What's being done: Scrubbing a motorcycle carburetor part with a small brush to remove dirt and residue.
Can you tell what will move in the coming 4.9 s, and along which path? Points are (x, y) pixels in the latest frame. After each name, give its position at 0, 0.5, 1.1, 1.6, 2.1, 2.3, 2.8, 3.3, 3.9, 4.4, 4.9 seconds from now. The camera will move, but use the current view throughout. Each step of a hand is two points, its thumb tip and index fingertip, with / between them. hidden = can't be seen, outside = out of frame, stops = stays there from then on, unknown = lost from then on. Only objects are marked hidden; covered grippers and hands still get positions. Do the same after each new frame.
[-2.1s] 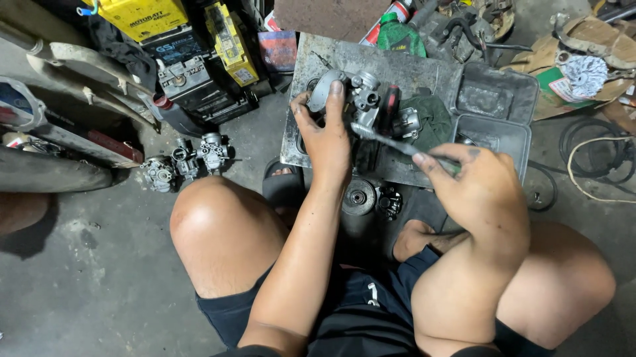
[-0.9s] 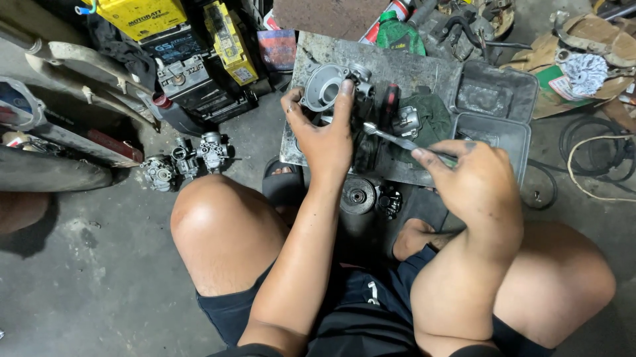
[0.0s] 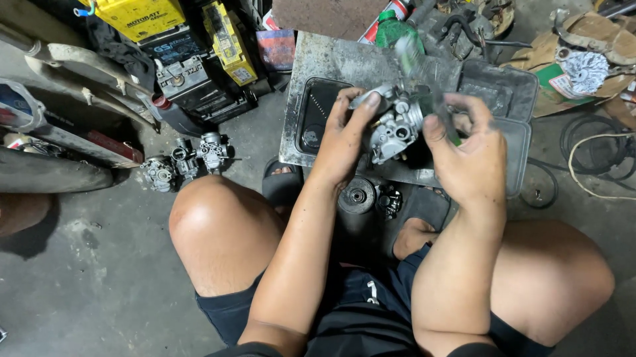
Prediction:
silver carburetor body: (392, 123) (394, 129) (402, 118) (392, 115) (374, 102) (366, 99) (364, 98) (357, 93) (355, 89) (349, 91) (324, 88)
green-handled toothbrush: (431, 97) (415, 113) (458, 80) (445, 76) (414, 137) (413, 142) (438, 142) (437, 143) (418, 134) (410, 127) (434, 123)
left hand: (373, 95)/(366, 92) (396, 107)/(374, 97) (340, 84)/(377, 94) (367, 107)/(383, 98) (336, 88)/(356, 97) (328, 80)/(352, 89) (325, 86)/(334, 83) (326, 95)/(323, 82) (345, 102)/(319, 78) (342, 97)/(312, 86) (305, 86)/(287, 89)
right hand: (431, 109)/(447, 100) (396, 142)/(422, 117) (448, 107)/(446, 129) (431, 106)/(426, 130) (420, 127)/(425, 140) (423, 140)/(428, 142) (447, 140)/(460, 143) (451, 139)/(459, 144) (427, 133)/(442, 146) (414, 126)/(431, 134) (439, 122)/(458, 132)

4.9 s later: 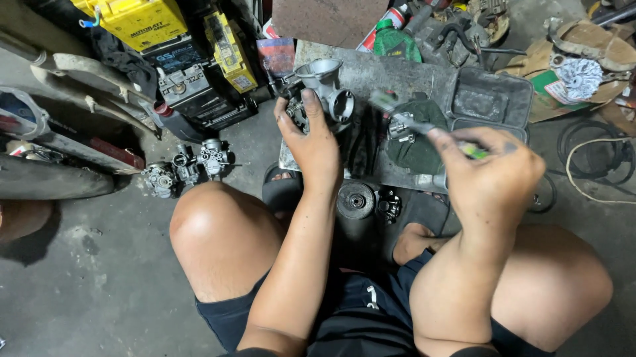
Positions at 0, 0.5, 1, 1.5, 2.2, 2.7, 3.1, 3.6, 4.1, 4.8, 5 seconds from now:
silver carburetor body: (322, 96) (330, 98) (343, 100) (333, 98) (335, 101) (344, 103) (372, 116) (370, 114) (365, 110) (376, 114) (373, 112)
green-handled toothbrush: (429, 130) (422, 142) (400, 124) (421, 136) (412, 134) (429, 131) (407, 123) (412, 121) (415, 116) (414, 132) (430, 129)
left hand: (304, 95)/(286, 97) (312, 100)/(292, 97) (330, 98)/(309, 92) (317, 93)/(297, 92) (315, 94)/(304, 94) (312, 94)/(311, 92) (339, 96)/(341, 94) (343, 92)/(336, 95) (343, 97)/(331, 92) (359, 102)/(347, 90) (350, 101)/(342, 90)
right hand: (435, 129)/(453, 138) (432, 140)/(448, 160) (404, 124)/(420, 127) (425, 134)/(445, 140) (421, 132)/(435, 139) (445, 133)/(454, 148) (421, 126)/(426, 129) (427, 121)/(434, 124) (430, 119)/(440, 124) (426, 135)/(430, 140) (443, 132)/(446, 142)

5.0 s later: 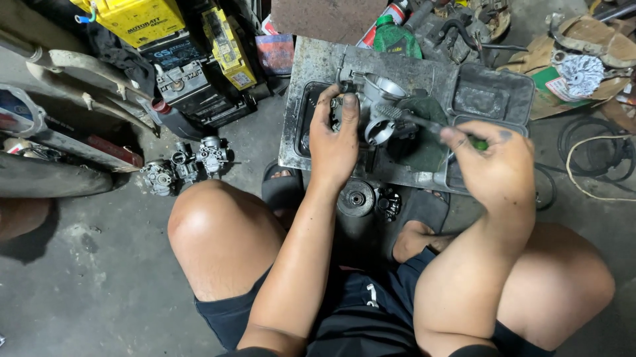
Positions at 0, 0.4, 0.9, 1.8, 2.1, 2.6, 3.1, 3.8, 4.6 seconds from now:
green-handled toothbrush: (431, 126) (416, 128) (449, 128) (439, 122) (442, 128) (428, 118) (424, 116) (443, 117) (435, 120)
left hand: (350, 98)/(342, 87) (353, 96)/(343, 87) (330, 94)/(337, 87) (317, 89)/(357, 98) (314, 91)/(350, 91) (331, 91)/(347, 91) (334, 93)/(333, 92) (344, 95)/(341, 89) (385, 112)/(350, 97)
right hand: (444, 128)/(447, 139) (433, 131)/(431, 134) (464, 132)/(470, 143) (451, 124)/(451, 129) (459, 133)/(462, 143) (439, 122)/(442, 125) (442, 121)/(444, 124) (458, 120)/(468, 126) (446, 124)/(452, 125)

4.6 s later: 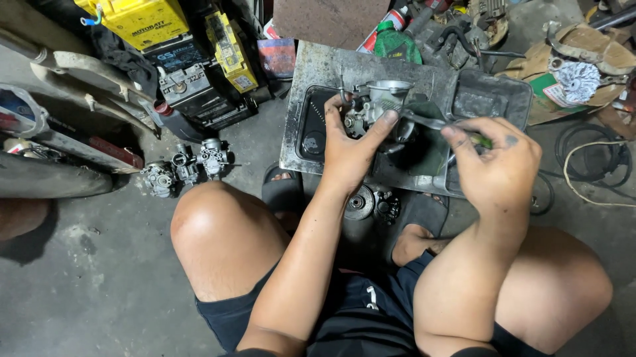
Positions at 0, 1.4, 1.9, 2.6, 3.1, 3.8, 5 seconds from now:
silver carburetor body: (379, 112) (376, 112) (376, 107) (371, 106) (369, 108) (386, 115) (392, 126)
green-handled toothbrush: (437, 124) (423, 130) (419, 139) (408, 140) (417, 148) (411, 140) (439, 144)
left hand: (389, 116)/(354, 101) (411, 130)/(345, 85) (405, 128)/(339, 82) (401, 135)/(331, 84) (391, 143)/(327, 84) (410, 159)/(345, 82) (425, 168)/(350, 73)
right hand: (448, 128)/(454, 129) (432, 135)/(440, 147) (432, 146)/(434, 156) (419, 147)/(418, 158) (429, 154)/(426, 164) (429, 144)/(426, 149) (452, 148)/(455, 153)

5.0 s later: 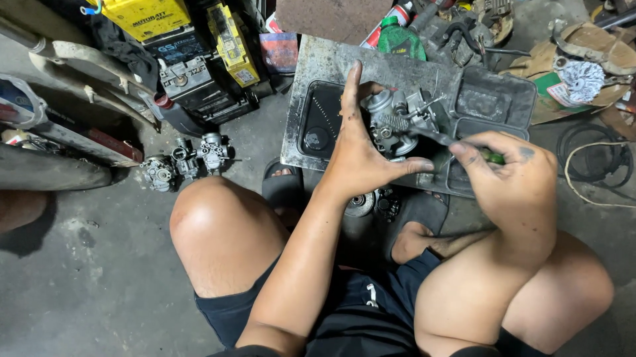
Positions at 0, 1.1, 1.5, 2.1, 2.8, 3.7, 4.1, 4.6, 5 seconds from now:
silver carburetor body: (396, 121) (387, 114) (385, 114) (384, 112) (382, 111) (388, 115) (388, 115) (387, 112) (381, 107)
green-handled toothbrush: (442, 140) (431, 141) (429, 141) (436, 137) (446, 135) (438, 136) (444, 132) (437, 128) (432, 144)
left hand: (428, 164)/(353, 67) (411, 143)/(333, 66) (407, 141)/(331, 67) (412, 139)/(333, 66) (414, 132)/(333, 64) (419, 143)/(347, 64) (422, 145)/(345, 63) (421, 143)/(345, 64) (412, 134)/(331, 64)
right hand: (456, 144)/(459, 149) (442, 144)/(453, 148) (442, 143)/(452, 148) (449, 141)/(458, 152) (458, 141)/(467, 151) (453, 143)/(457, 154) (457, 137)/(463, 145) (449, 134)/(457, 144) (441, 147)/(449, 157)

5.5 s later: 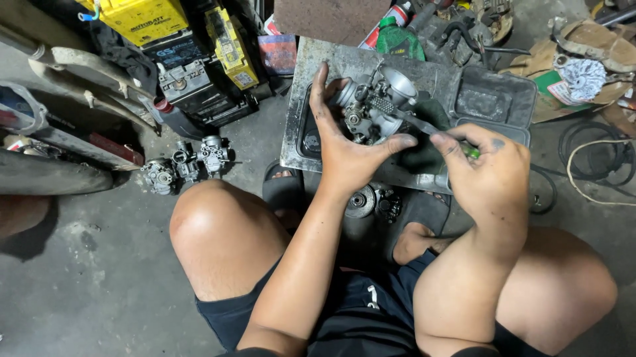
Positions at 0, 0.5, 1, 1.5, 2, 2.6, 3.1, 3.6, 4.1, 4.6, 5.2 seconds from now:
silver carburetor body: (376, 106) (376, 106) (381, 108) (399, 129) (420, 141) (397, 144) (340, 102) (328, 95) (327, 95) (336, 99) (338, 98)
green-handled toothbrush: (426, 128) (423, 130) (443, 123) (437, 111) (464, 128) (453, 107) (403, 139) (393, 136) (417, 143) (413, 138) (399, 138)
left hand: (410, 137)/(323, 70) (411, 139)/(324, 71) (409, 146)/(329, 70) (430, 175)/(361, 75) (368, 106)/(403, 96) (383, 100)/(403, 121) (305, 94)/(332, 75) (282, 83)/(315, 86) (288, 89)/(315, 85) (291, 101)/(321, 80) (287, 108)/(336, 80)
right hand: (438, 135)/(441, 144) (433, 136)/(438, 147) (438, 138)/(453, 155) (422, 116)/(443, 100) (443, 128)/(442, 107) (432, 117)/(443, 101) (422, 145)/(421, 160) (414, 144)/(411, 155) (440, 149)/(444, 156) (429, 142)/(429, 157) (418, 145)/(413, 155)

